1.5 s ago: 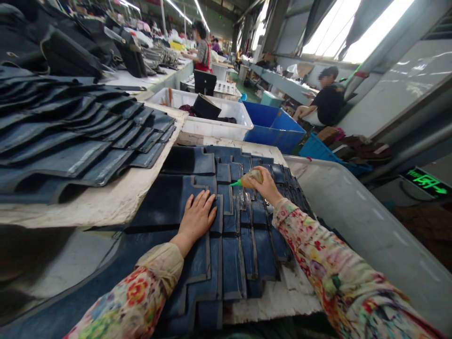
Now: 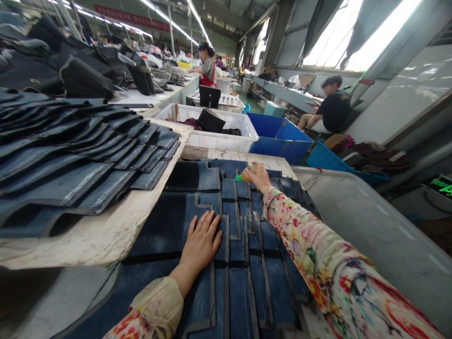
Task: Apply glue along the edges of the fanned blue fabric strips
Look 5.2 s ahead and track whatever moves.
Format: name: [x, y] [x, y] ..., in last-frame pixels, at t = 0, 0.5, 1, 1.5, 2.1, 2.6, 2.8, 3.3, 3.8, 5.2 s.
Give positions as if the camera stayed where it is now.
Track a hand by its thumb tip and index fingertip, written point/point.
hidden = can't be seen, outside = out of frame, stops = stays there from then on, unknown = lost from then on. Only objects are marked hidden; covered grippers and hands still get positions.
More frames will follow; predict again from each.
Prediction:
glue squeeze bottle with green nozzle: [249, 174] [249, 175] [247, 176] [250, 181] [253, 194] [256, 208] [258, 213] [261, 225] [251, 206] [254, 252]
right hand: [247, 170]/[251, 164] [247, 168]/[251, 167] [246, 169]/[250, 168] [248, 174]/[251, 173] [252, 186]/[253, 184] [255, 200]/[255, 194] [258, 207]/[257, 198] [260, 221]/[259, 209] [251, 201]/[254, 193] [253, 244]/[253, 232]

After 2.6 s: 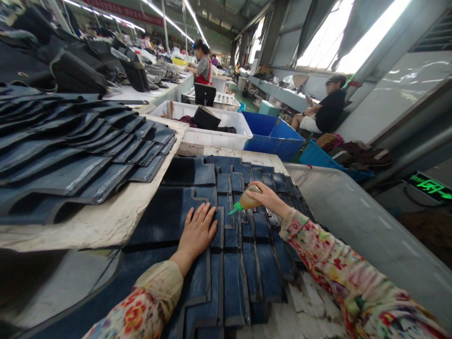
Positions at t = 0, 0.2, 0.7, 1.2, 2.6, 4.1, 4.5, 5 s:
glue squeeze bottle with green nozzle: [249, 200] [250, 204] [253, 214] [244, 198] [246, 238] [248, 290] [246, 280] [244, 247]
right hand: [247, 192]/[248, 188] [250, 198]/[250, 191] [252, 210]/[251, 200] [244, 193]/[247, 186] [245, 231]/[246, 220] [250, 287]/[243, 263] [248, 277]/[243, 255] [246, 247]/[244, 230]

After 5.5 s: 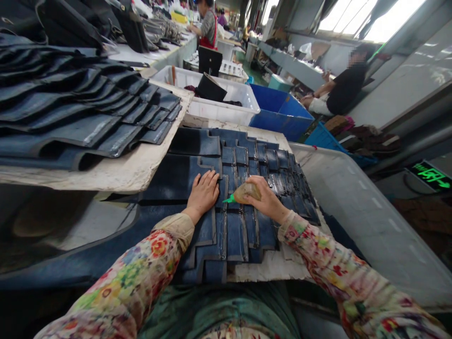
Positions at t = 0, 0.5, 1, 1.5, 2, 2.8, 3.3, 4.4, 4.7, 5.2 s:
glue squeeze bottle with green nozzle: [245, 194] [245, 176] [246, 175] [243, 170] [240, 158] [238, 153] [235, 149] [230, 132] [232, 137] [230, 133]
left hand: [218, 186]/[221, 175] [218, 186]/[221, 175] [217, 184]/[220, 175] [198, 177]/[198, 168] stops
right hand: [245, 196]/[245, 183] [246, 177]/[248, 166] [248, 170]/[251, 162] [243, 168]/[247, 159] [239, 156]/[243, 147] [238, 150]/[240, 143] [235, 148]/[237, 140] [228, 129]/[232, 124] [231, 132]/[235, 130] [229, 128]/[234, 124]

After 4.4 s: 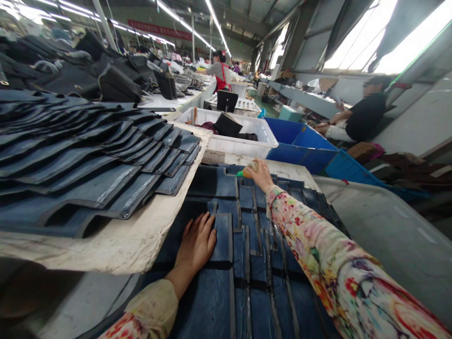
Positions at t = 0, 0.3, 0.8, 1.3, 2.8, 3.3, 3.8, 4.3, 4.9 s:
glue squeeze bottle with green nozzle: [250, 170] [252, 176] [249, 171] [253, 184] [259, 206] [260, 213] [256, 205] [253, 224] [257, 233]
right hand: [248, 168]/[252, 162] [251, 171]/[255, 168] [249, 166]/[253, 162] [250, 176]/[253, 175] [257, 198]/[257, 194] [260, 205]/[258, 197] [255, 199]/[256, 191] [249, 214]/[250, 205] [255, 231]/[255, 219]

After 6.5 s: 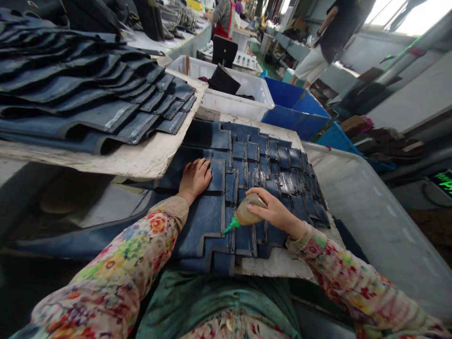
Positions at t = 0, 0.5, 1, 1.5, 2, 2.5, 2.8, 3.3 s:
glue squeeze bottle with green nozzle: [248, 212] [249, 193] [245, 214] [244, 210] [244, 192] [245, 178] [243, 166] [240, 152]
right hand: [249, 206]/[246, 195] [249, 192]/[250, 180] [247, 211]/[244, 197] [245, 205]/[243, 192] [245, 194]/[244, 180] [244, 181]/[245, 168] [243, 166]/[244, 155] [240, 150]/[243, 142]

